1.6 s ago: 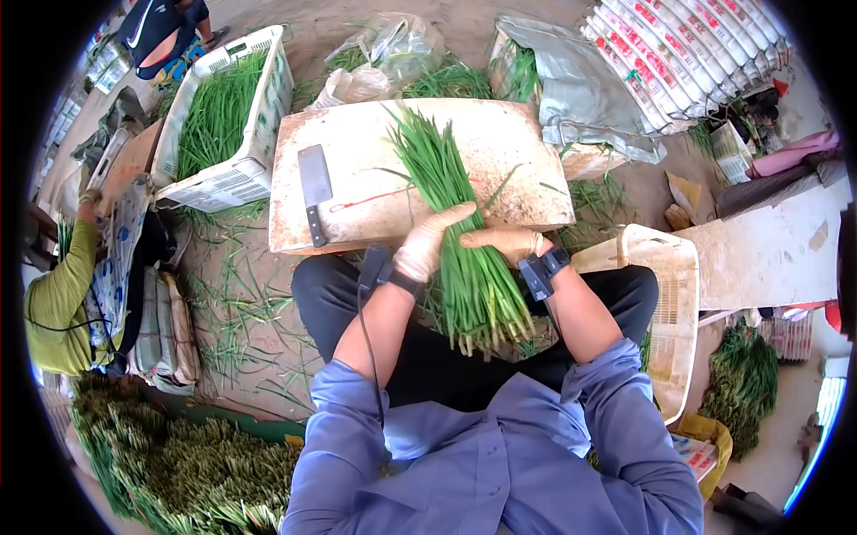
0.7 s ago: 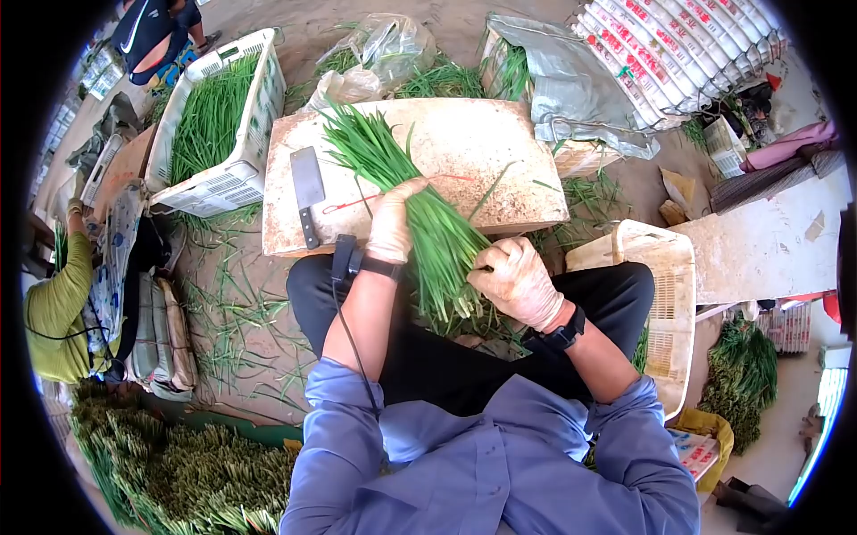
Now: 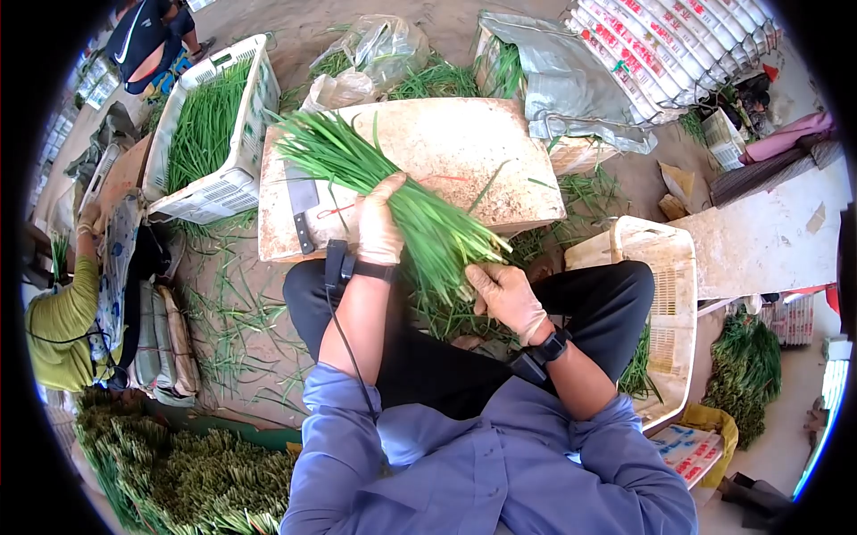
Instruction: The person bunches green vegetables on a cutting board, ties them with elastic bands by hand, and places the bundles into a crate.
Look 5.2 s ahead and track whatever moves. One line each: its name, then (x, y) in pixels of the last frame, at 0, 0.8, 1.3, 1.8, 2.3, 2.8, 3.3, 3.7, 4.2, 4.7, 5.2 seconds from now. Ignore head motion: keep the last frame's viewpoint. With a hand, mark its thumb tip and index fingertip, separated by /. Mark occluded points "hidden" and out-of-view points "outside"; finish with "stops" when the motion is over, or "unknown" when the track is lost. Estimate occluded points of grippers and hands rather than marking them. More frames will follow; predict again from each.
bunch of green chives: (399, 203) (397, 196) (383, 200) (384, 194) (371, 180) (402, 212) (397, 211) (391, 211) (400, 231) (390, 223) (381, 222)
left hand: (399, 176)/(402, 174) (405, 180)/(397, 171) (365, 171)/(362, 166) (388, 183)/(382, 169) (399, 189)/(390, 173) (387, 179)/(390, 174) (377, 177)/(382, 175) (368, 176)/(369, 164) (381, 213)/(403, 174) (370, 208)/(392, 173) (361, 188)/(375, 162)
right hand: (467, 272)/(469, 281) (500, 263)/(509, 263) (526, 305)/(526, 297) (486, 246)/(487, 239) (502, 294)/(503, 298) (488, 260)/(482, 253) (467, 300)/(455, 293) (501, 301)/(498, 300) (478, 265)/(472, 227) (487, 277)/(461, 266) (525, 312)/(528, 308)

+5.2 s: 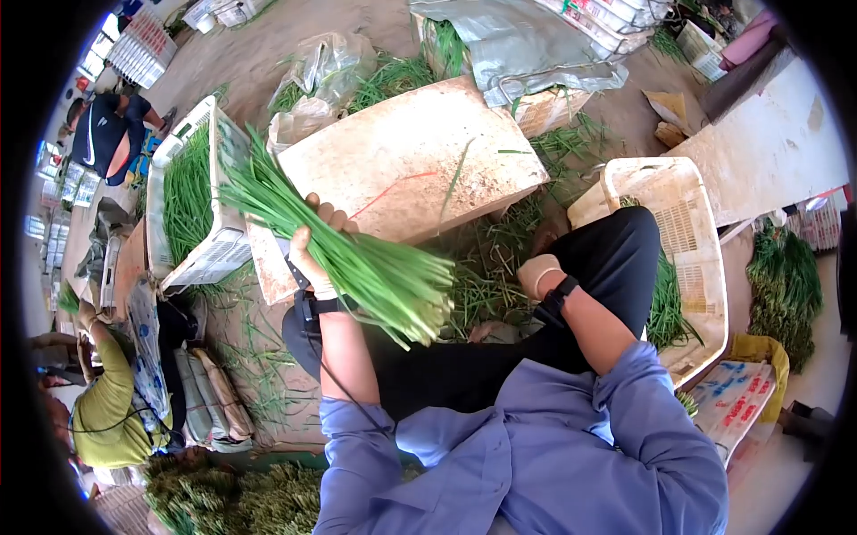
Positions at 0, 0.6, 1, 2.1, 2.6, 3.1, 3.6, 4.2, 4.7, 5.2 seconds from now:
bunch of green chives: (337, 251) (368, 220) (369, 221) (404, 214) (448, 196) (429, 173) (338, 148) (352, 168) (360, 176) (361, 172)
left hand: (307, 228)/(316, 198) (325, 205)/(336, 194) (324, 201)/(329, 192) (410, 197)/(407, 192) (410, 196)/(405, 192) (419, 190)/(414, 179) (345, 169)/(337, 152) (350, 191)/(339, 177) (349, 205)/(333, 197) (363, 190)/(337, 180)
right hand: (528, 289)/(531, 283) (414, 269)/(407, 247) (401, 275)/(394, 262) (409, 276)/(408, 244) (456, 220)/(435, 223) (424, 198)/(424, 187) (359, 164)/(351, 137) (347, 182)/(350, 170) (365, 170)/(386, 143) (387, 192)/(405, 197)

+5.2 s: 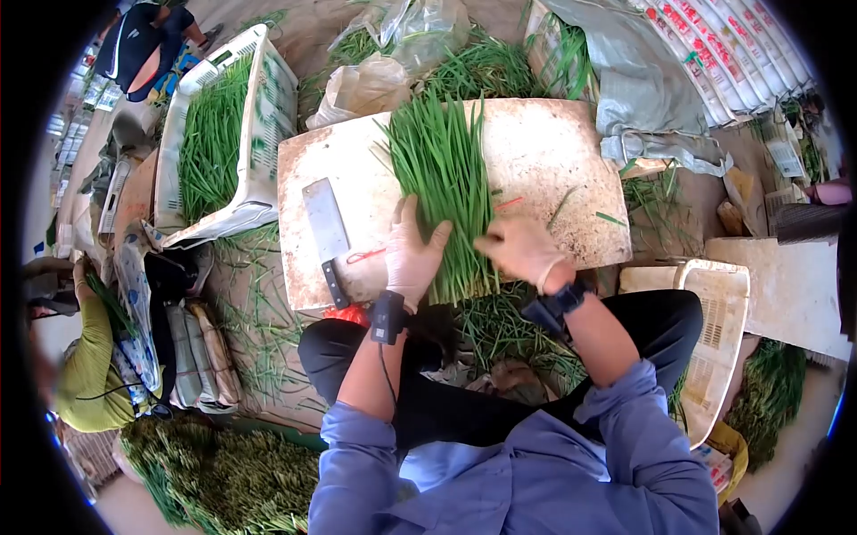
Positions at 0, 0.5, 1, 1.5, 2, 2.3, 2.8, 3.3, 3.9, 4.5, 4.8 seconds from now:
left hand: (445, 223)/(413, 196) (480, 246)/(428, 192) (479, 245)/(433, 192) (480, 243)/(433, 192) (451, 217)/(427, 196) (459, 218)/(427, 194) (470, 233)/(427, 195) (455, 234)/(423, 196) (460, 234)/(422, 195) (468, 237)/(424, 196) (471, 238)/(425, 195)
right hand: (476, 241)/(493, 248) (486, 275)/(491, 274) (495, 344)/(496, 335) (476, 309)/(484, 308) (473, 287)/(488, 283) (477, 286)/(483, 285) (518, 367)/(518, 359) (502, 261)/(508, 261) (478, 286)/(483, 283) (478, 239)/(486, 238) (486, 311)/(486, 303)

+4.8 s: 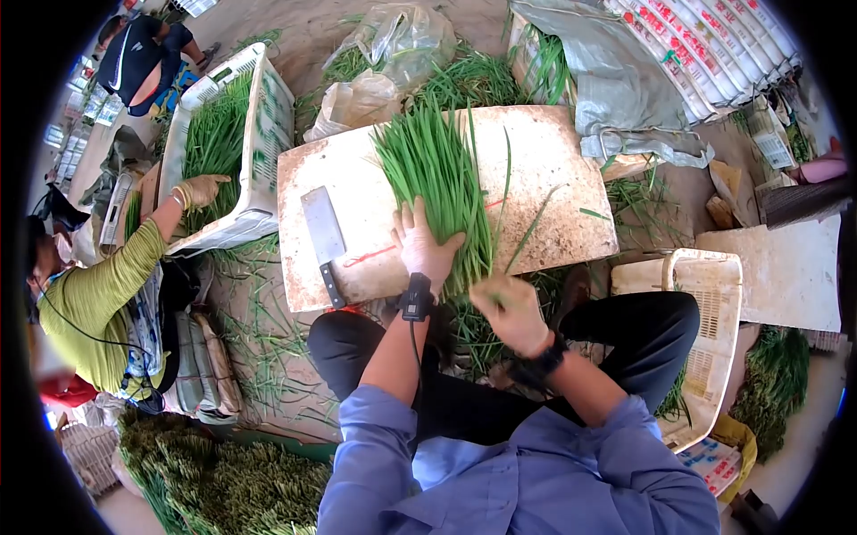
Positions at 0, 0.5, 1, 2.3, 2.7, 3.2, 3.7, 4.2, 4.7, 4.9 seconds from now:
bunch of green chives: (441, 197) (441, 198) (439, 191) (422, 194) (428, 190) (431, 176) (450, 180) (447, 198) stops
single loose chive leaf: (532, 227) (532, 227) (532, 227) (532, 227) (550, 229) hidden hidden hidden hidden hidden
handful of loose green chives: hidden hidden hidden hidden hidden hidden (729, 370) (656, 355) (639, 344) (640, 341)
left hand: (460, 237)/(415, 197) (451, 235)/(414, 199) (450, 237)/(415, 199) (456, 234)/(407, 199) (467, 227)/(419, 190) (469, 223)/(425, 188) (499, 238)/(488, 202) (538, 281)/(531, 267) (548, 275)/(539, 250) (536, 270)/(528, 246)
right hand: (474, 297)/(474, 290) (493, 265)/(499, 268) (450, 295)/(457, 293) (502, 211)/(499, 202) (522, 211)/(525, 202) (533, 321)/(535, 315) (725, 303)/(726, 293) (639, 353)/(655, 337) (630, 344)/(639, 332) (633, 341)/(634, 335)

